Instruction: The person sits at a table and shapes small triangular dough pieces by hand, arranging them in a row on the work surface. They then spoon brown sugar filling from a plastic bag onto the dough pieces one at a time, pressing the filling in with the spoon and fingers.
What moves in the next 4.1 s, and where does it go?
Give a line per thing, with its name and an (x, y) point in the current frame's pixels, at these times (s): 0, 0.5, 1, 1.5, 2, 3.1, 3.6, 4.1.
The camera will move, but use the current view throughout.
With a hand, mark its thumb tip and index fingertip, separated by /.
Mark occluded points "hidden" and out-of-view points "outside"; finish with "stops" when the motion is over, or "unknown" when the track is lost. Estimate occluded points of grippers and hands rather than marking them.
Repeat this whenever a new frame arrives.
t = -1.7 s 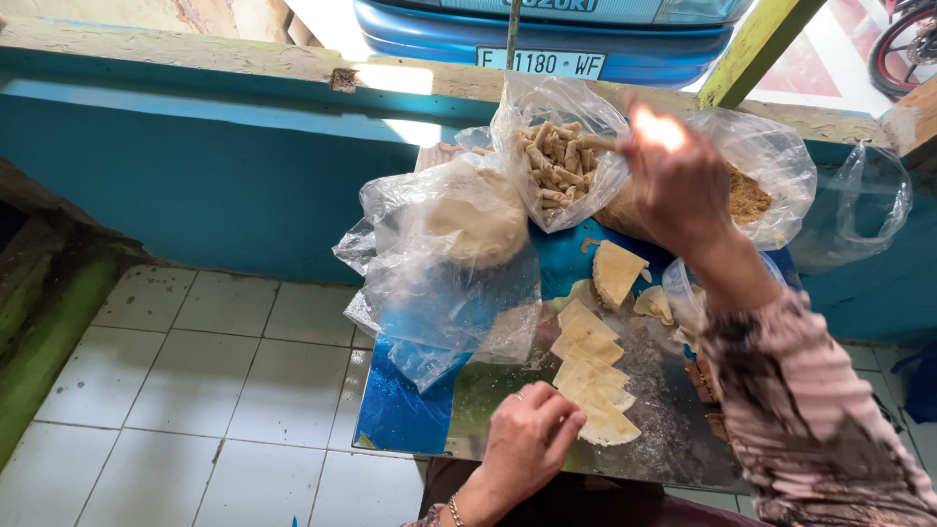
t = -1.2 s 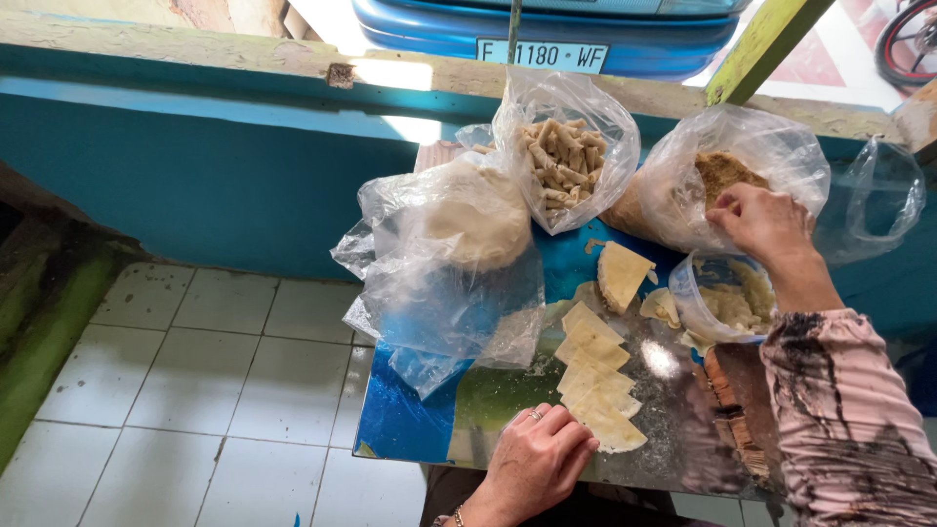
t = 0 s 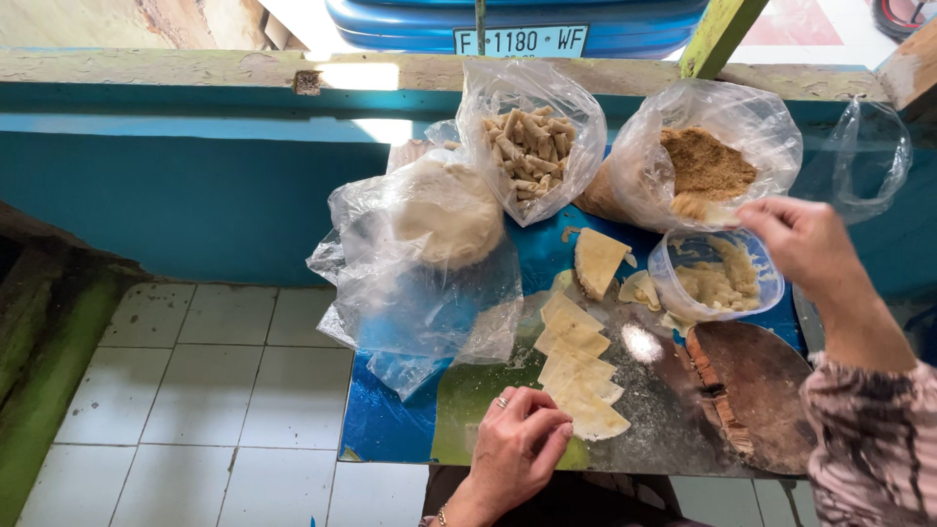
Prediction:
small white plastic spoon: (712, 212) (602, 398) (597, 401) (712, 266) (688, 180) (683, 189) stops
triangular dough wrapper: (596, 419) (596, 419) (596, 419) (596, 419) (596, 419) (592, 419) (583, 417) (577, 411)
left hand: (567, 427)/(564, 425) (568, 434)/(579, 405) (568, 442)/(578, 412) (573, 440)/(567, 400) (546, 418)/(541, 398) (560, 434)/(561, 416) (563, 433)/(563, 416) (559, 416)/(564, 412)
right hand: (744, 219)/(733, 223) (631, 397)/(629, 387) (632, 412)/(626, 388) (751, 260)/(736, 263) (683, 208)/(691, 188) (617, 425)/(632, 398) (599, 424)/(605, 407) (583, 433)/(585, 407)

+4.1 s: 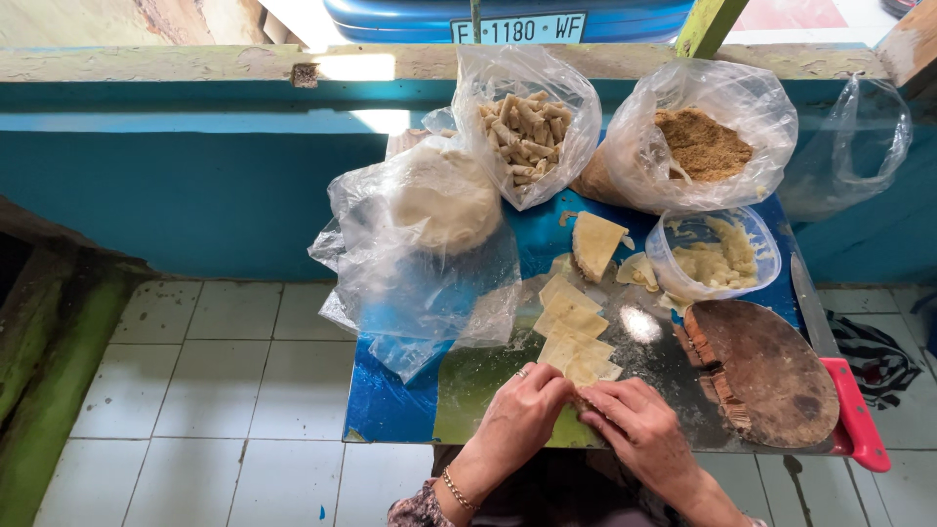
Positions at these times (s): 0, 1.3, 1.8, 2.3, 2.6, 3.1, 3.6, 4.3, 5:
triangular dough wrapper: (577, 392) (583, 382) (584, 378) (581, 375) (582, 372) (587, 373) (578, 382) (576, 397) (584, 421)
left hand: (561, 400)/(566, 396) (571, 382)/(570, 383) (579, 384)/(572, 382) (571, 374)/(571, 375) (575, 381)/(573, 375) (571, 385)/(570, 381) (572, 398)/(571, 387) (562, 378)/(566, 374) (574, 440)/(568, 430)
right hand: (585, 417)/(586, 391) (589, 387)/(596, 376) (590, 374)/(596, 366) (588, 392)/(591, 373) (591, 375)/(594, 366) (585, 361)/(587, 351) (591, 392)/(588, 368) (595, 417)/(584, 398) (586, 436)/(588, 396)

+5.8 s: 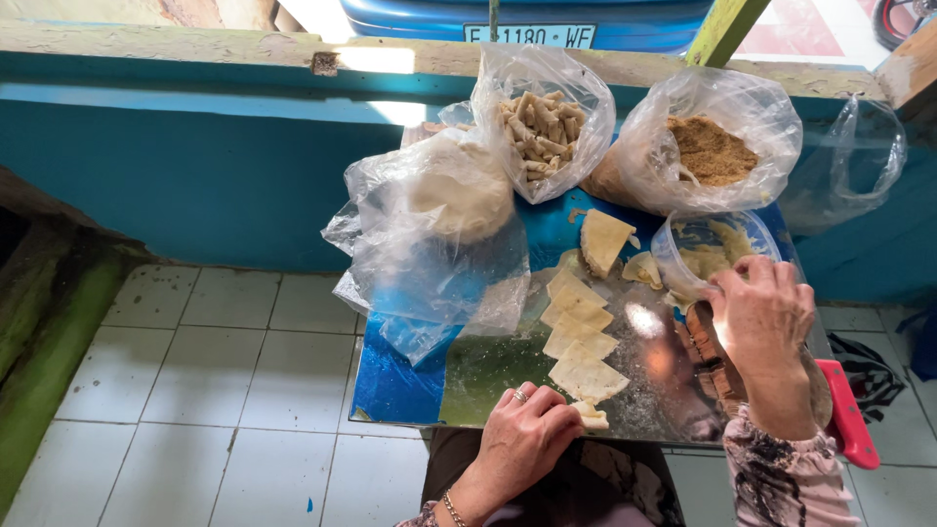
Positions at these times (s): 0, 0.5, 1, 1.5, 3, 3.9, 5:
triangular dough wrapper: (587, 417) (586, 417) (579, 426) (578, 423) (575, 421) (578, 423) (568, 405)
left hand: (578, 431)/(570, 425) (565, 430)/(570, 426) (557, 440)/(564, 434) (562, 433)/(563, 431) (563, 438)/(563, 430) (567, 430)/(566, 420) (571, 420)/(568, 391)
right hand: (707, 295)/(718, 284) (635, 381)/(625, 368) (601, 437)/(571, 413) (599, 431)/(573, 409) (585, 435)/(587, 424) (582, 434)/(590, 415) (585, 418)/(592, 396)

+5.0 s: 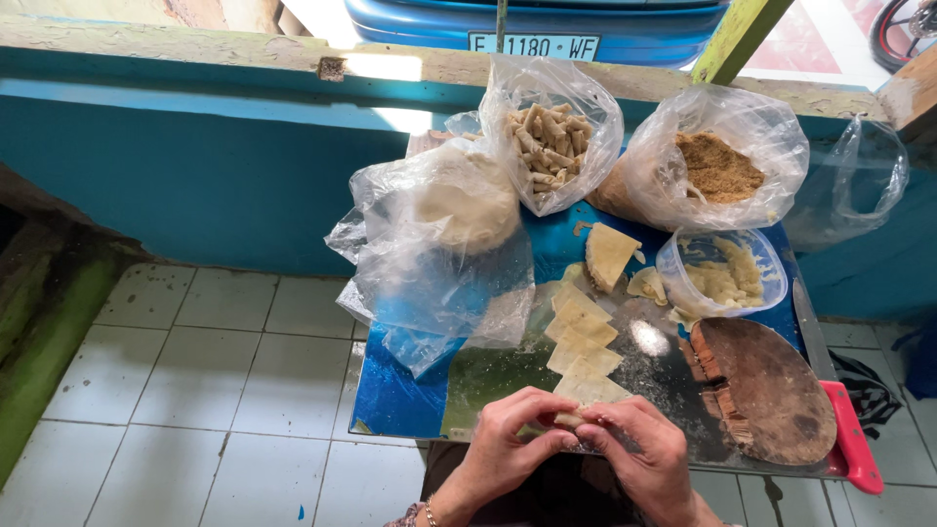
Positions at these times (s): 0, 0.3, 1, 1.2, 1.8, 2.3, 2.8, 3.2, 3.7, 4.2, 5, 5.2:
triangular dough wrapper: (568, 419) (566, 420) (562, 423) (563, 423) (526, 358) hidden hidden hidden hidden hidden hidden hidden
left hand: (571, 434)/(568, 405) (563, 427)/(569, 406) (561, 435)/(567, 406) (559, 433)/(564, 410) (538, 367)/(516, 360) (515, 89)/(514, 86) (524, 94)/(537, 88) (534, 172)/(533, 170) (557, 407)/(564, 391) (561, 409)/(566, 393) (567, 428)/(570, 394) (566, 432)/(569, 395)
right hand: (585, 432)/(592, 410) (587, 434)/(590, 414) (579, 432)/(580, 414) (579, 430)/(581, 414) (683, 381)/(683, 372) (837, 301)/(826, 291) (722, 320)/(725, 308) (704, 337)/(697, 323) (606, 395)/(577, 352) (607, 388)/(571, 355) (620, 355)/(593, 320) (655, 291)/(639, 265)

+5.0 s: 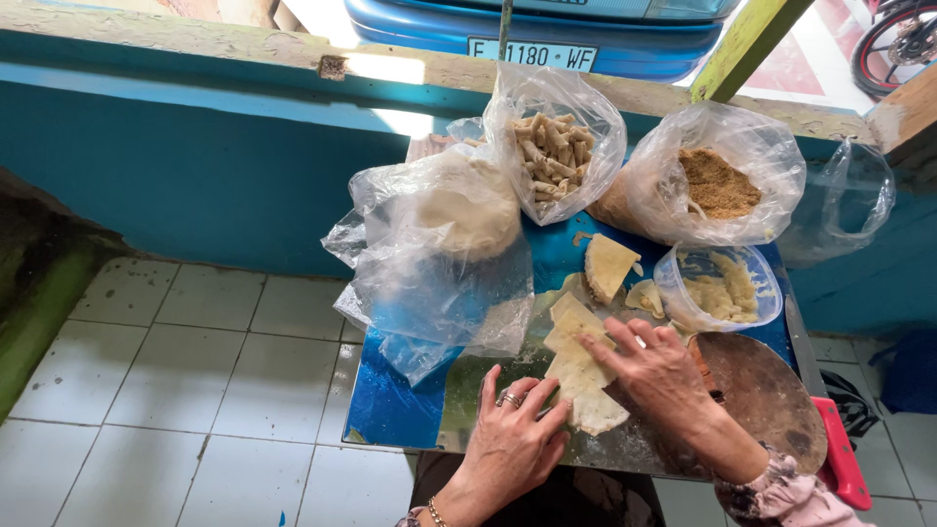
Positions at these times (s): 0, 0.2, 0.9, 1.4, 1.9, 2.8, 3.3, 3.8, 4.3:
small white plastic spoon: (694, 208) (694, 208) (694, 208) (694, 208) (706, 200) (725, 187) (604, 391) (580, 407) (646, 337)
left hand: (560, 438)/(564, 403) (558, 442)/(563, 405) (560, 436)/(564, 402) (554, 442)/(560, 407) (551, 419)/(550, 413) (548, 425)/(547, 414) (547, 422)/(552, 405) (548, 435)/(558, 415) (567, 435)/(570, 411)
right hand: (612, 366)/(587, 330) (649, 303)/(634, 277) (600, 325)/(607, 300) (699, 361)/(716, 334) (670, 204)/(683, 203) (735, 176)/(737, 177) (621, 387)/(619, 383) (597, 436)/(593, 399) (676, 355)/(669, 341)

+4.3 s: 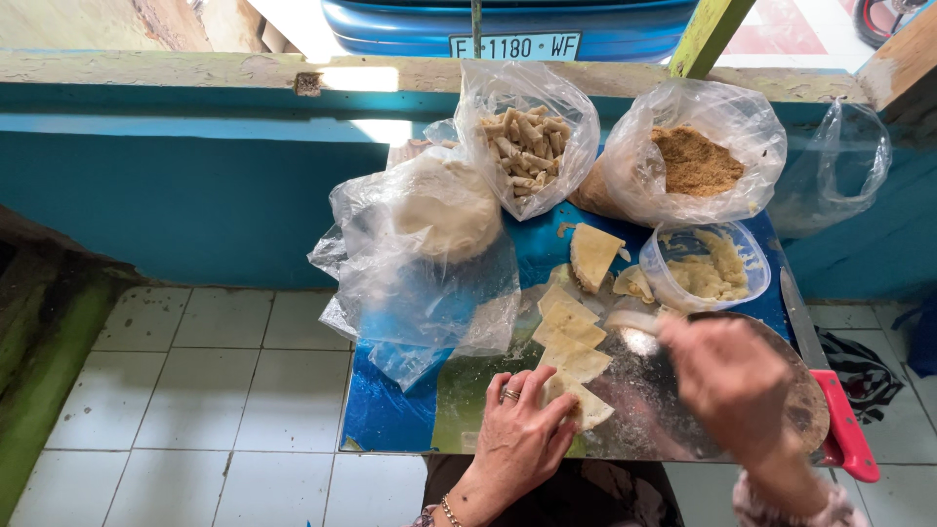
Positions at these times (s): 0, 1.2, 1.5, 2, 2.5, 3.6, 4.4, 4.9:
small white plastic spoon: (638, 322) (690, 185) stops
triangular dough wrapper: (581, 405) (568, 405) (568, 403) (568, 404) (567, 397) (561, 412) stops
left hand: (571, 426)/(572, 402) (557, 417)/(551, 407) (557, 423)/(557, 409) (547, 422)/(549, 417) (545, 414)/(551, 408) (560, 440)/(555, 434) (560, 429)/(556, 423) (556, 422)/(552, 410)
right hand: (675, 337)/(666, 324) (581, 419)/(591, 401) (575, 420)/(588, 404) (573, 437)/(578, 408) (574, 418)/(573, 403) (566, 432)/(575, 428) (566, 421)/(570, 416) (568, 420)/(571, 409)

